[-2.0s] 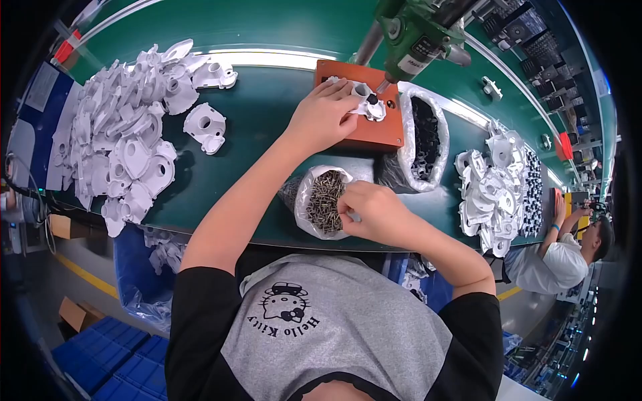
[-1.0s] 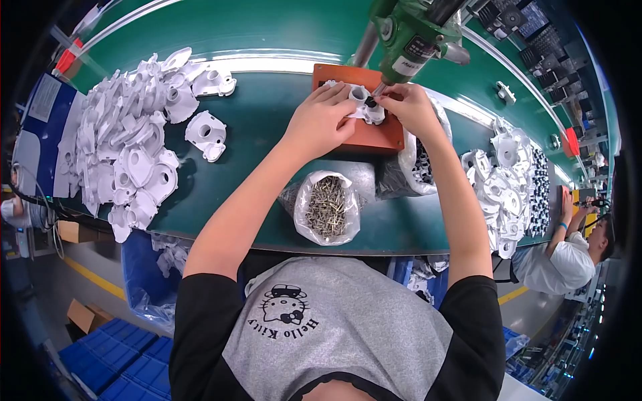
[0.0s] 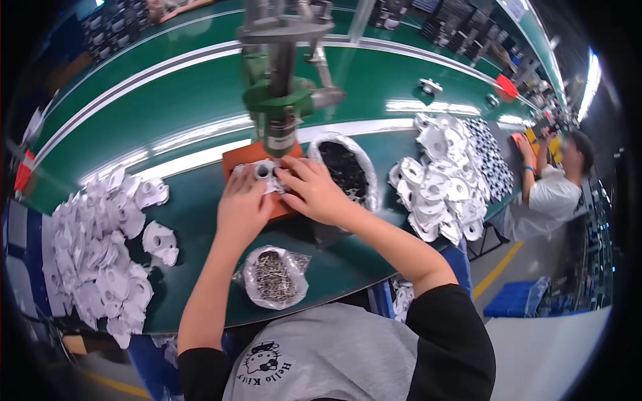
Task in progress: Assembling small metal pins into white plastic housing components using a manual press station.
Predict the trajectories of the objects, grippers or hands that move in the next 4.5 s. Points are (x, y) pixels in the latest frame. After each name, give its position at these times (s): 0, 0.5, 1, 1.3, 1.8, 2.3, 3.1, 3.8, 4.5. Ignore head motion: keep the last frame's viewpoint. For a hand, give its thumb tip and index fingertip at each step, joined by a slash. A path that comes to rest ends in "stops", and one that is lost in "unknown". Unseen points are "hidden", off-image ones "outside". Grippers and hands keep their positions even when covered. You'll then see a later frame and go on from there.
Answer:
white plastic housing assembly: (265, 174) (266, 178) (264, 179) (276, 182) (282, 182) (193, 127) (228, 141) stops
metal press lever: (321, 62) (327, 55) (358, 153) (399, 150) (410, 75) (324, 62) stops
white housing half with socket: (160, 243) (160, 243) (160, 243) (160, 243) (160, 243) (160, 243) (166, 238) (278, 258) (291, 246)
white housing half with pegs: hidden hidden hidden hidden hidden hidden (403, 171) (294, 242) (300, 234)
left hand: (264, 194)/(260, 183) (268, 191)/(266, 181) (262, 193)/(251, 173) (269, 189)/(254, 165) (256, 182)/(248, 154) (208, 129)/(188, 118) (180, 238)/(159, 226) (267, 265)/(258, 240) (295, 260)/(274, 238)
right hand: (286, 195)/(278, 172) outside (373, 285)/(388, 263) (446, 301)/(452, 249) (487, 33)/outside (391, 146)/(394, 145) (397, 166)/(400, 151) (295, 281)/(291, 210) (302, 266)/(297, 210)

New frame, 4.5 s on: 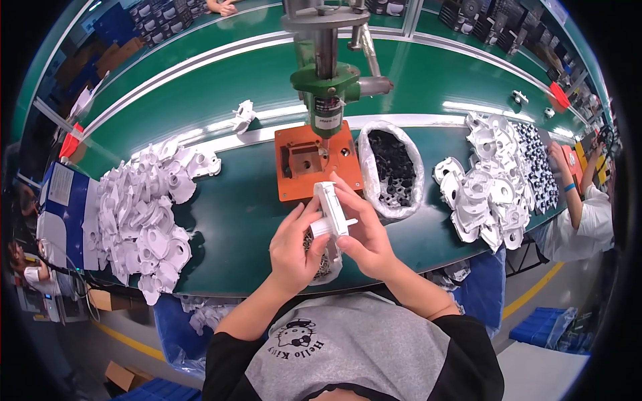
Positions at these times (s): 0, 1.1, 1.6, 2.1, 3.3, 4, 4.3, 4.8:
white housing half with socket: (323, 216) (317, 156) (305, 161) (295, 165) (288, 174) (291, 172) (288, 173) (281, 174)
white housing half with pegs: (337, 211) (327, 164) (301, 173) (277, 184) (271, 196) (281, 191) (276, 191) (268, 191)
small black plastic cap: hidden hidden (317, 157) (297, 168) stops
left hand: (330, 236)/(312, 213) (310, 172)/(302, 166) (311, 173)/(307, 165) (311, 167)/(308, 161) stops
right hand: (334, 242)/(335, 187) (390, 171)/(393, 169) (330, 150)/(332, 147) (335, 149)/(344, 132) (335, 270)/(331, 265) (331, 267)/(333, 263) (332, 260)/(332, 256) (339, 140)/(336, 142)

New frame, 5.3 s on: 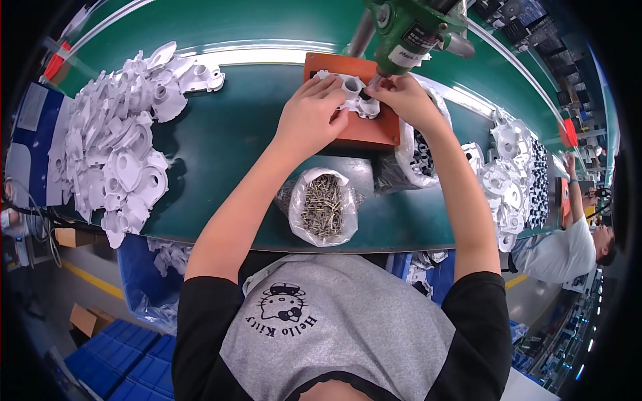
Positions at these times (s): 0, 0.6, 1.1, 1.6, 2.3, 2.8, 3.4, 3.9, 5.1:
metal press lever: (462, 18) (487, 15) (481, 125) (464, 15) (449, 11) (449, 11) hidden hidden hidden
white housing half with socket: (353, 95) (370, 91) (360, 101) (370, 98) (452, 60) stops
white housing half with pegs: (362, 108) (378, 107) (369, 116) (377, 114) (452, 64) stops
white housing half with socket: (203, 76) (203, 76) (203, 76) (203, 76) (203, 76) (202, 81) (341, 200) (337, 209) (358, 146)
white housing half with pegs: hidden hidden hidden hidden hidden (476, 180) (365, 196) (357, 208) (361, 158)
small metal pin: (365, 91) (384, 90) hidden hidden hidden hidden hidden hidden hidden
left hand: (342, 106)/(340, 95) (361, 100)/(360, 90) (341, 103)/(343, 92) (350, 99)/(351, 63) (283, 8)/(250, 4) (203, 75)/(192, 70) (337, 171)/(354, 168) (334, 194)/(340, 179) (337, 179)/(333, 158)

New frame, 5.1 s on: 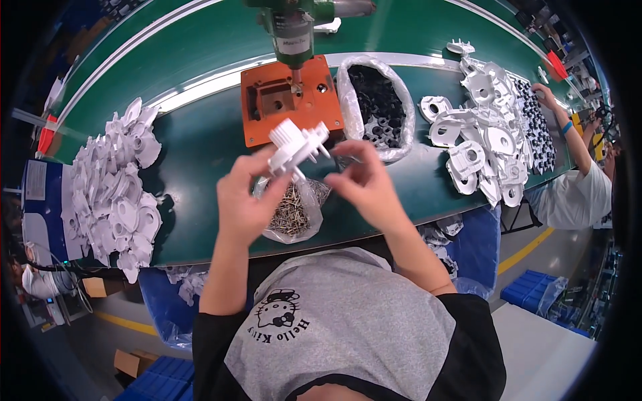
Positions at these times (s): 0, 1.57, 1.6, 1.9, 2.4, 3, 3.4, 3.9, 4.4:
white housing half with socket: (292, 141) (266, 94) (265, 94) (266, 96) (260, 99) stops
white housing half with pegs: (302, 151) (297, 104) stops
small black plastic cap: hidden (277, 90) (275, 90) (263, 99) stops
left hand: (285, 177)/(273, 160) (286, 111)/(281, 108) (285, 111)/(281, 108) (291, 111)/(286, 104) (288, 110)/(282, 107) (287, 109)/(280, 109) (288, 109)/(284, 105) (288, 109)/(284, 105) (287, 109)/(280, 109)
right hand: (328, 181)/(337, 150) (305, 89)/(310, 83) (304, 90)/(308, 83) (314, 90)/(324, 73) (305, 207)/(295, 201) (297, 227)/(289, 221) (286, 219)/(283, 215) stops

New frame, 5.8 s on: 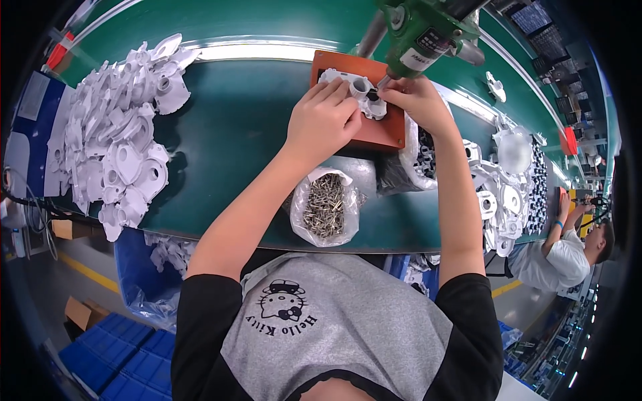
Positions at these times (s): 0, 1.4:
metal press lever: (475, 20) (568, 62)
white housing half with socket: (360, 93) (409, 105)
white housing half with pegs: (369, 107) (416, 125)
small metal pin: (376, 92) (422, 110)
right hand: (383, 90)/(380, 89) outside

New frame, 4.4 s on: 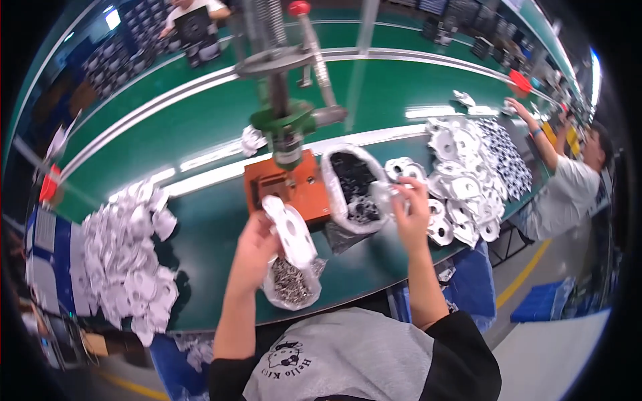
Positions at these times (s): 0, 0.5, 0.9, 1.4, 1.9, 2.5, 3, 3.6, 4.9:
white housing half with socket: (289, 231) (313, 231) (299, 214) (281, 193) (283, 192) (284, 187) (283, 184) (283, 186) hidden
white housing half with pegs: (389, 196) (326, 230) (306, 221) (290, 200) (292, 200) (295, 195) (294, 191) (294, 193) hidden
left hand: (277, 225)/(276, 214) (308, 232)/(306, 218) (285, 233)/(287, 216) (279, 216)/(275, 206) (280, 208)/(276, 199) (286, 206)/(282, 197) (283, 200)/(280, 194) (283, 201)/(281, 196) unknown
right hand: (395, 198)/(395, 188) (335, 254)/(335, 245) (315, 262)/(306, 248) (348, 188)/(350, 182) (361, 176)/(364, 174) (311, 175)/(310, 169) (303, 177)/(304, 172) (301, 184)/(300, 178) (310, 289)/(305, 285)

